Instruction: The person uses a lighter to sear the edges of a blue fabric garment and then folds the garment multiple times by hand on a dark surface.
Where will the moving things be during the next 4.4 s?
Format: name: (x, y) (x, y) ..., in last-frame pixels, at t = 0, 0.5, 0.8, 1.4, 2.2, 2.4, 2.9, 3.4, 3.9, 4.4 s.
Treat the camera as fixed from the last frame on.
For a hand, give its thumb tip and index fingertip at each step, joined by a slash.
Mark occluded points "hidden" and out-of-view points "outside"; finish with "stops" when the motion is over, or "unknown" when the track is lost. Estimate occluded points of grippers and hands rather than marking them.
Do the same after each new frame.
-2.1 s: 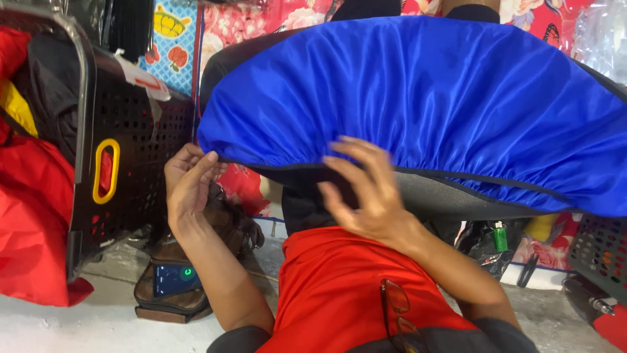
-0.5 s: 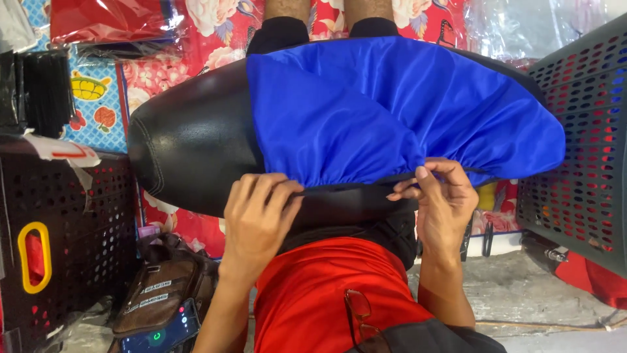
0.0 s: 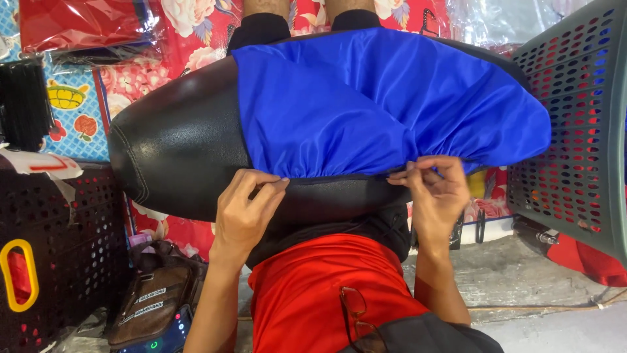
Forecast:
left hand: (282, 175)/(284, 187) (262, 138)/(260, 137) (261, 61)/(261, 46) (244, 58)/(233, 59) (251, 62)/(244, 35) (321, 185)/(305, 166) (322, 172)/(314, 171) (324, 176)/(316, 176) (356, 187)/(378, 162) (355, 198)/(373, 163)
right hand: (412, 164)/(422, 164) (407, 159)/(409, 155) (403, 165)/(410, 160) (402, 167)/(409, 162) (399, 178)/(402, 168) (397, 193)/(405, 197) (347, 177)/(342, 171) (350, 181)/(346, 179) (415, 185)/(412, 184) (498, 151)/(533, 149)

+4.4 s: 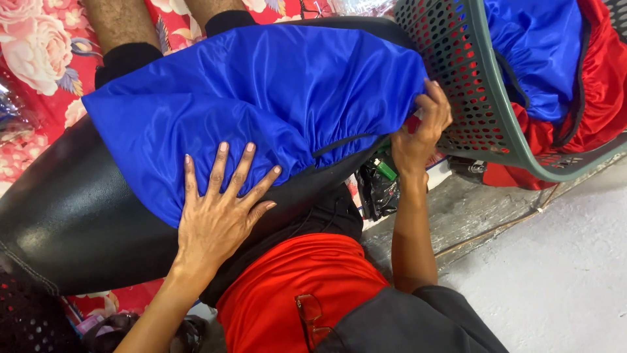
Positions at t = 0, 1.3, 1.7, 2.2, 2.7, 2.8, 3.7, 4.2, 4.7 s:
left hand: (274, 205)/(276, 166) (258, 197)/(269, 166) (252, 197)/(268, 168) (240, 193)/(266, 166) (256, 195)/(260, 166) (257, 195)/(261, 166) (313, 176)/(301, 134) (317, 183)/(302, 139) (317, 181)/(304, 136)
right hand: (388, 110)/(413, 99) (325, 166)/(319, 161) (320, 177)/(318, 168) (319, 165)/(317, 162) (312, 167)/(301, 164) (313, 169)/(303, 167) (425, 93)/(422, 102) (430, 94)/(425, 94) (431, 104)/(426, 101)

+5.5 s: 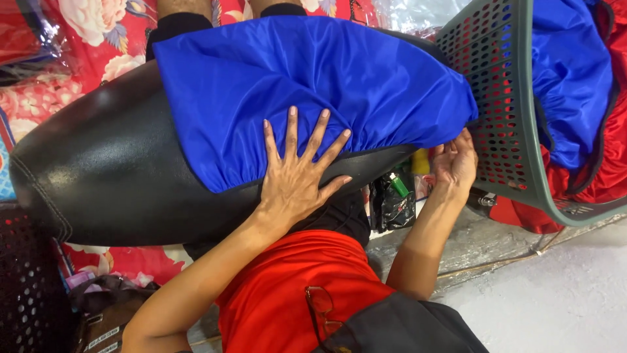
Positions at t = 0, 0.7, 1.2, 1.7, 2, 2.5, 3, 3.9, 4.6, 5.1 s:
blue fabric seat cover with black elastic trim: (309, 93) (313, 90) (320, 92) (266, 107) (263, 105) (269, 101) (272, 99) stops
left hand: (350, 178)/(347, 131) (349, 178)/(345, 130) (346, 177)/(344, 135) (352, 198)/(346, 162) (314, 224)/(299, 221) (232, 167)/(210, 148) (237, 178)/(216, 153) (232, 177)/(210, 151) (228, 194)/(203, 167) (230, 194)/(205, 168)
right hand: (454, 133)/(461, 125) (472, 130)/(471, 123) (473, 130)/(479, 135) (266, 173)/(265, 167) (266, 166)/(275, 162) (297, 176)/(297, 158) (311, 162)/(306, 160) (304, 168)/(316, 175) (337, 157)/(333, 160) (349, 156)/(351, 165)

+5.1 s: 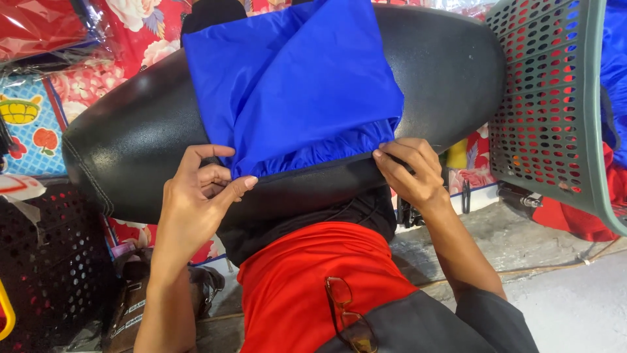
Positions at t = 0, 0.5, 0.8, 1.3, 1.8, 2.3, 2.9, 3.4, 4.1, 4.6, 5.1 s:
blue fabric seat cover with black elastic trim: (299, 90) (297, 92) (300, 91) (304, 99) (301, 95) (301, 96) (299, 98) (311, 108) (311, 92) (306, 96) (299, 96)
left hand: (252, 182)/(229, 154) (251, 177)/(225, 160) (265, 141)/(223, 95) outside (335, 26)/(312, 31) (306, 69)/(287, 51) (334, 9)/(302, 0) outside/(362, 5) outside (356, 11)/outside (298, 85)/(301, 48)
right hand: (374, 147)/(375, 156) (361, 149)/(360, 147) (355, 158)/(339, 149) (334, 168)/(288, 162) (330, 166)/(285, 161) (329, 166)/(286, 162) (329, 167)/(284, 163) (326, 169)/(284, 161) (327, 167)/(285, 159) (330, 170)/(286, 162) (334, 170)/(283, 163)

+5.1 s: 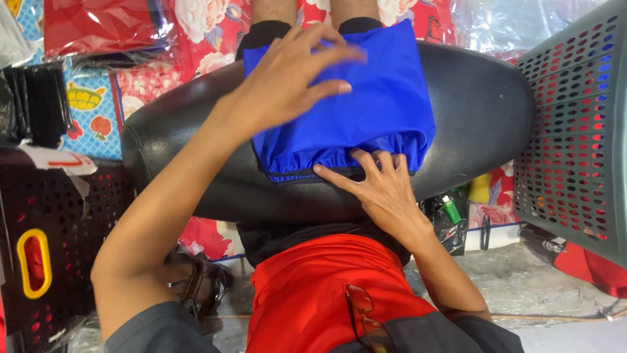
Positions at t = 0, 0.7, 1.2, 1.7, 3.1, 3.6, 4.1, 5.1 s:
blue fabric seat cover with black elastic trim: (343, 104) (336, 99) (339, 104) (347, 104) (348, 121) (347, 121) (341, 130) (344, 123)
left hand: (347, 93)/(355, 60) (281, 174)/(274, 174) (264, 146)/(242, 138) (297, 161)/(266, 134) (279, 59)/(277, 57) (268, 61)/(277, 47) (268, 75)/(278, 44) (347, 207)/(360, 173)
right hand: (364, 177)/(319, 163) (390, 178)/(377, 172) (327, 223)/(321, 205) (346, 190)/(322, 181) (418, 153)/(422, 128) (418, 152)/(422, 128) (410, 154)/(420, 129) (381, 172)/(374, 137)

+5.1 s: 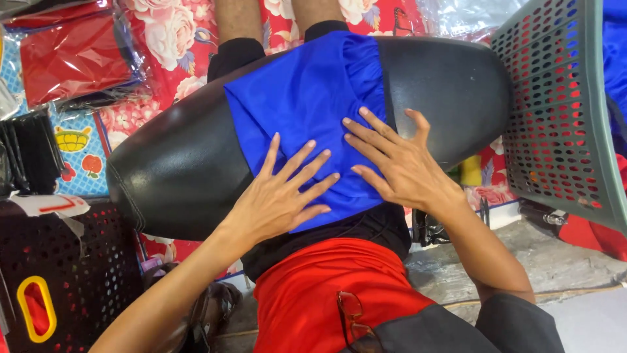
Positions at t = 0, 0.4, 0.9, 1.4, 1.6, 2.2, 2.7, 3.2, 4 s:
blue fabric seat cover with black elastic trim: (313, 127) (317, 126) (313, 135) (307, 175) (309, 173) (313, 143) (307, 140) (308, 146) (309, 151)
left hand: (329, 209)/(337, 174) (349, 213)/(369, 181) (366, 201)/(372, 181) (337, 255)/(362, 237) (339, 239)/(357, 227) (262, 124)/(243, 95) (241, 123)/(236, 100) (244, 135)/(241, 109) (244, 137)/(247, 114)
right hand: (356, 170)/(345, 137) (386, 160)/(362, 142) (399, 139)/(361, 138) (371, 216)/(348, 194) (367, 217)/(352, 199) (357, 164)/(365, 136) (370, 146)/(364, 136) (364, 132)/(386, 99) (352, 112)/(375, 116)

